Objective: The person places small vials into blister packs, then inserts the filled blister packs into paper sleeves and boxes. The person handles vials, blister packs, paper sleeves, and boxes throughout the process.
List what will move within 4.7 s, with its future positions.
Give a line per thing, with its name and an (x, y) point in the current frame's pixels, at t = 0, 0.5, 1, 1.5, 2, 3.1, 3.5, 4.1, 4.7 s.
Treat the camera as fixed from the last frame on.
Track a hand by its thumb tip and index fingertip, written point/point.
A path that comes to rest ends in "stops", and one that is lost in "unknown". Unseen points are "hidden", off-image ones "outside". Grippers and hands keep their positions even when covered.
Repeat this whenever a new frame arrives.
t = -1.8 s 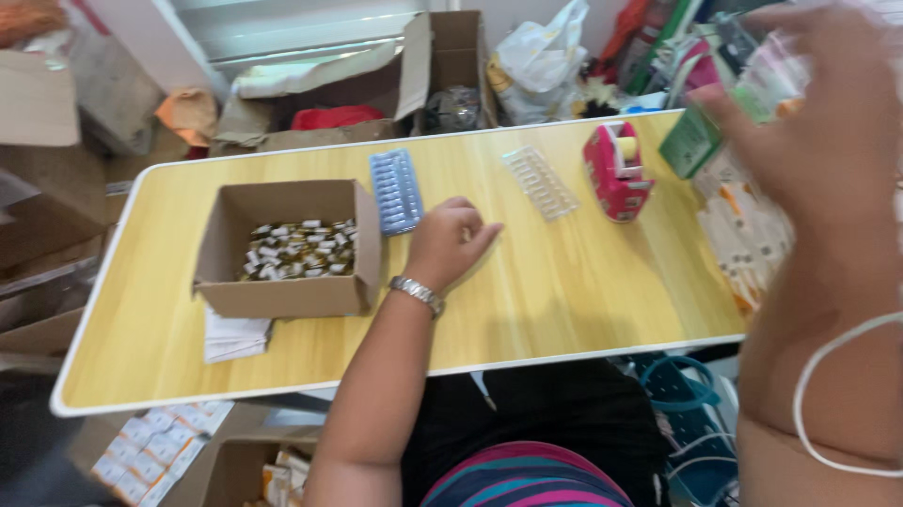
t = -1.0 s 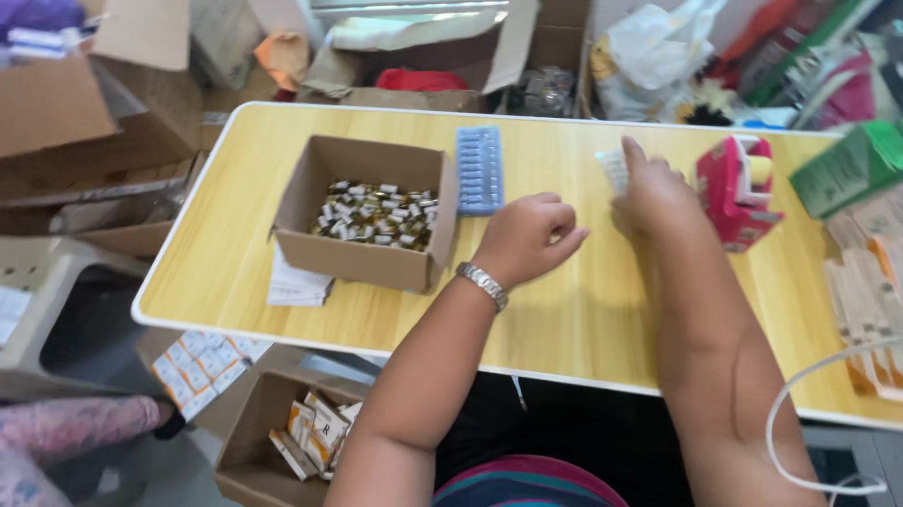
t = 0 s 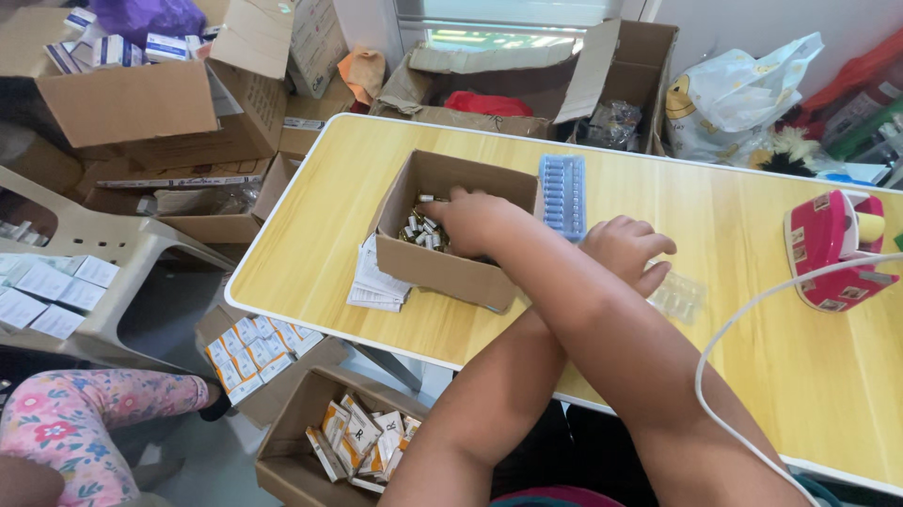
clear plastic blister tray: (672, 293) (672, 293) (672, 293) (672, 293) (672, 265) (736, 269) stops
amber vial with white label: hidden hidden hidden hidden hidden hidden hidden (626, 247) (610, 262)
left hand: (661, 270)/(667, 255) (657, 259)/(661, 246) (620, 201)/(633, 192) (602, 199)/(619, 202) (634, 223)/(630, 213) (597, 225)/(600, 214) (595, 209)/(601, 196) (593, 196)/(605, 180) (588, 195)/(590, 181)
right hand: (453, 252)/(427, 211) (460, 213)/(457, 218) (618, 172)/(614, 176) (663, 212)/(660, 194) (653, 303)/(642, 252) (604, 248)/(609, 236) (627, 214)/(625, 221) (637, 232)/(638, 234) (609, 259)/(614, 251)

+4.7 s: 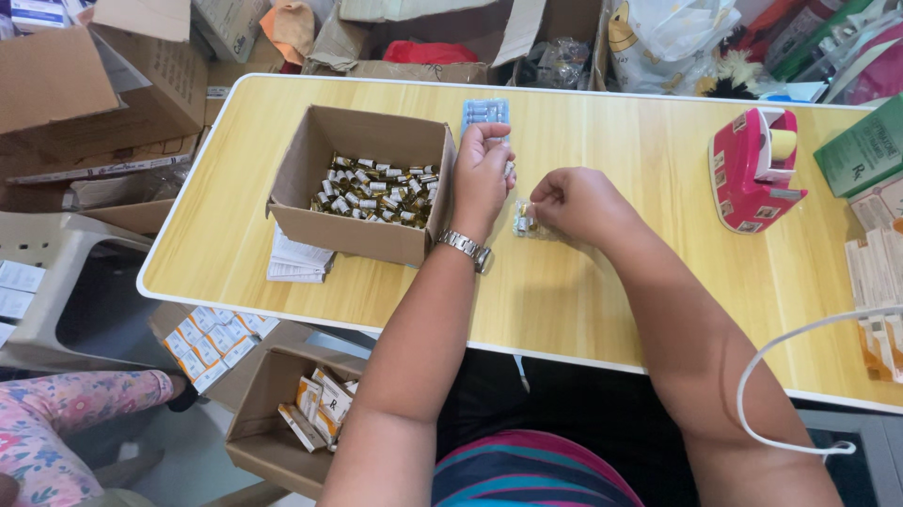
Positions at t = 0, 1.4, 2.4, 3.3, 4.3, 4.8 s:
amber vial with white label: hidden hidden (547, 152) (542, 217) (540, 236) (540, 236)
left hand: (505, 147)/(506, 132) (527, 149)/(521, 143) (520, 141)/(526, 111) (536, 196)/(544, 168) (368, 222)/(375, 204) (436, 129)/(408, 95)
right hand: (532, 213)/(538, 204) (549, 209)/(561, 203) (550, 171)/(547, 159) (543, 222)/(549, 210) (535, 212)/(536, 198) (533, 169)/(520, 159)

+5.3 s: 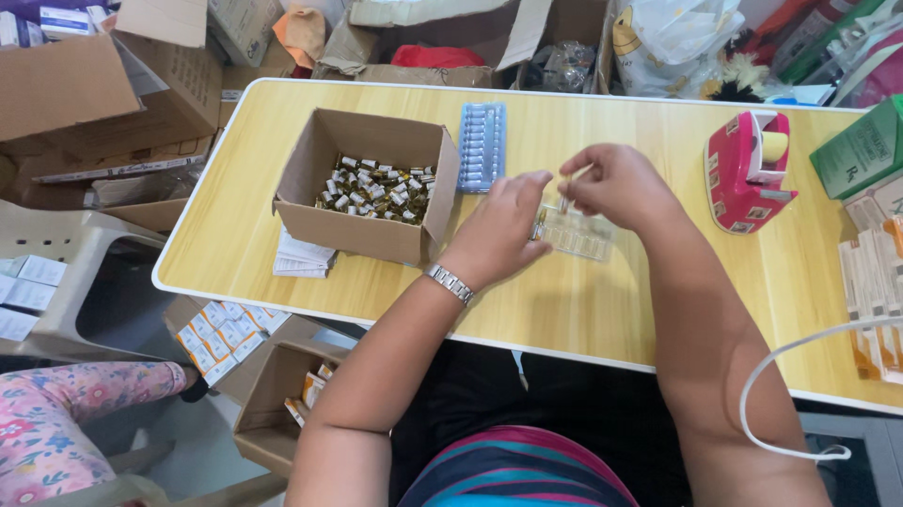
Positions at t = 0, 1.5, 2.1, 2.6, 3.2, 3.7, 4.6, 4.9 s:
clear plastic blister tray: (569, 232) (549, 240) (549, 240) (549, 240) (570, 239) (560, 231) (550, 235) (550, 235)
amber vial with white label: (566, 200) (546, 238) stops
amber vial with white label: hidden hidden hidden (424, 120) (567, 199) (562, 217) (557, 236) (557, 236)
left hand: (552, 246)/(546, 174) (505, 220)/(505, 188) (371, 214)/(375, 204) (458, 137)/(440, 127) (564, 274)/(559, 192) (555, 255)/(544, 202) (398, 217)/(398, 192) (384, 193)/(383, 184)
right hand: (560, 189)/(563, 179) (543, 216)/(540, 205) (525, 232)/(502, 205) (527, 191)/(513, 163) (558, 212)/(562, 201) (564, 229)/(562, 214) (540, 209)/(551, 194) (543, 207)/(552, 193)

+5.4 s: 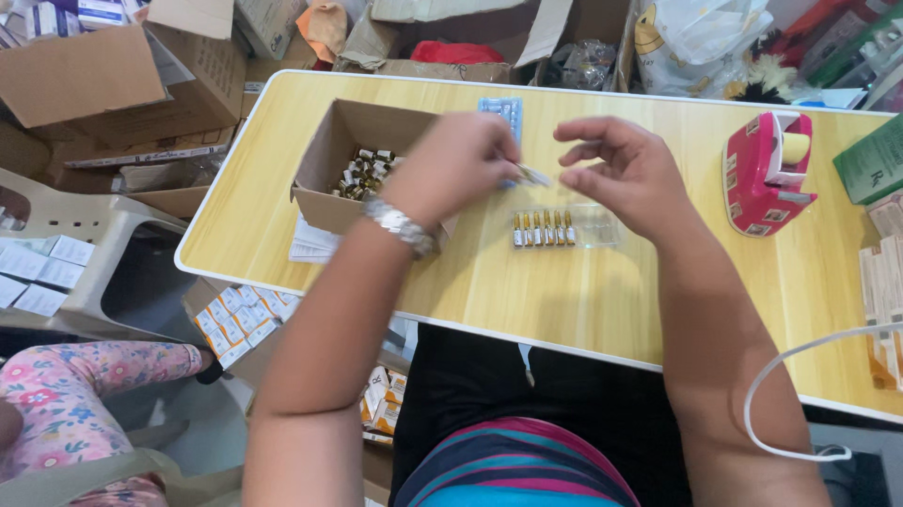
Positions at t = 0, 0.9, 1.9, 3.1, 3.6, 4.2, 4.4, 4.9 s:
small bunch of amber vials: (531, 176) (577, 215) (571, 221) (561, 202) (556, 205) (575, 216) stops
left hand: (512, 173)/(507, 163) (566, 210)/(567, 207) (565, 206)/(563, 204) (552, 168)/(549, 161) (553, 174)/(550, 166) (585, 223)/(571, 170) (579, 253)/(577, 191) (572, 245)/(582, 192)
right hand: (567, 177)/(564, 145) (594, 226)/(598, 203) (582, 223)/(590, 202) (573, 224)/(572, 202) (569, 234)/(589, 206) (590, 219)/(600, 204) (595, 226)/(601, 214) (588, 219)/(612, 218)

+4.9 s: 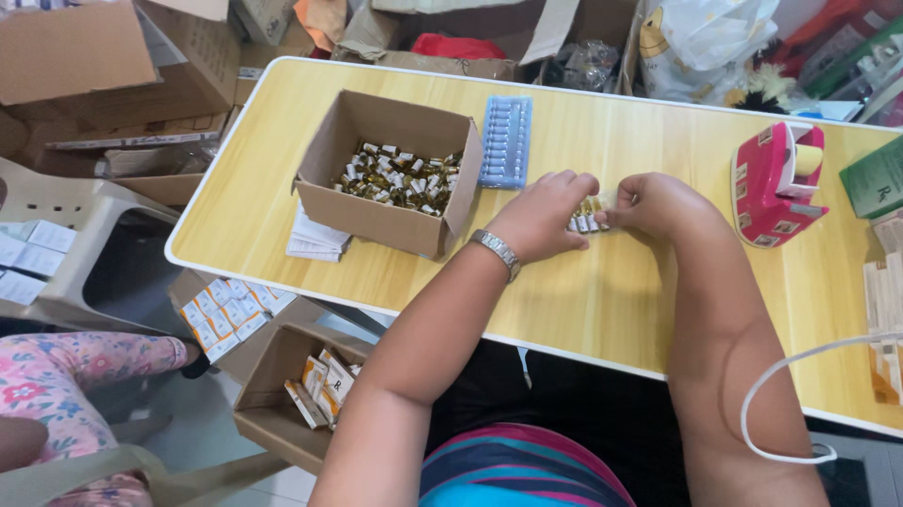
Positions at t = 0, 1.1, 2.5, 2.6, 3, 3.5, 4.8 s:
clear plastic blister tray: (584, 217) (562, 230) (604, 210) (603, 210) (603, 209) (609, 210) (603, 252)
left hand: (585, 249)/(599, 196) (412, 221)/(415, 211) (594, 239)/(599, 202) (593, 237)/(598, 202) (593, 237)/(598, 204) (601, 256)/(606, 196) (398, 172)/(396, 168)
right hand: (599, 223)/(624, 222) (582, 198)/(593, 185) (616, 198)/(623, 195) (615, 196)/(625, 195) (613, 195)/(631, 190) (610, 198)/(629, 195) (641, 172)/(647, 160)

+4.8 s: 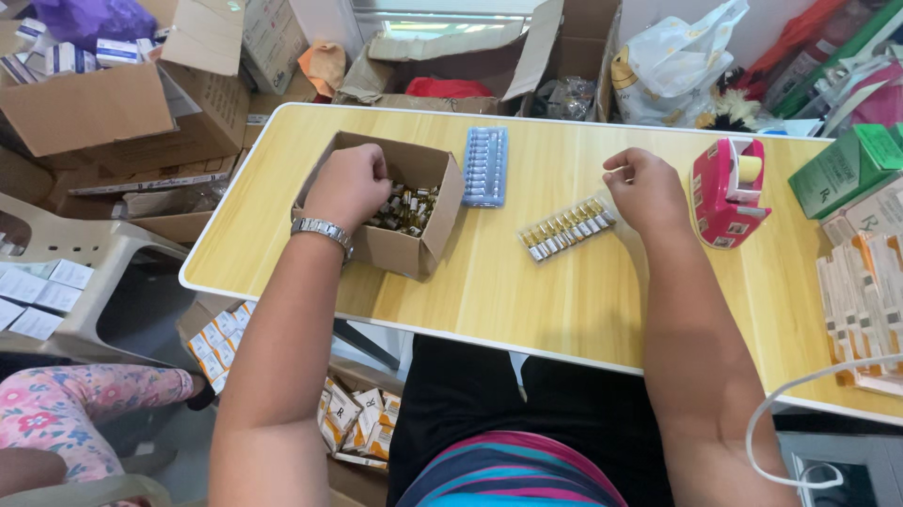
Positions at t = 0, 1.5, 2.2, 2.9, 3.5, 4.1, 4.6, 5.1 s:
clear plastic blister tray: (567, 228) (567, 228) (567, 228) (567, 228) (581, 228) (585, 268) (541, 268) (540, 239)
folded white paper sleeve: hidden (319, 255) (312, 255) (271, 290) (535, 265) (522, 269) (509, 262) (499, 244)
left hand: (382, 185)/(380, 181) (325, 273)/(319, 253) (314, 257)/(311, 252) (289, 307)/(274, 314) (534, 273)/(536, 226) (506, 263)/(504, 245) (495, 254)/(486, 243) (501, 246)/(479, 217)
right hand: (604, 177)/(610, 166) (488, 227)/(484, 195) (394, 223)/(403, 215) (397, 256)/(401, 235) (583, 254)/(586, 199) (597, 299)/(572, 242) (546, 299)/(531, 241) (549, 271)/(571, 190)

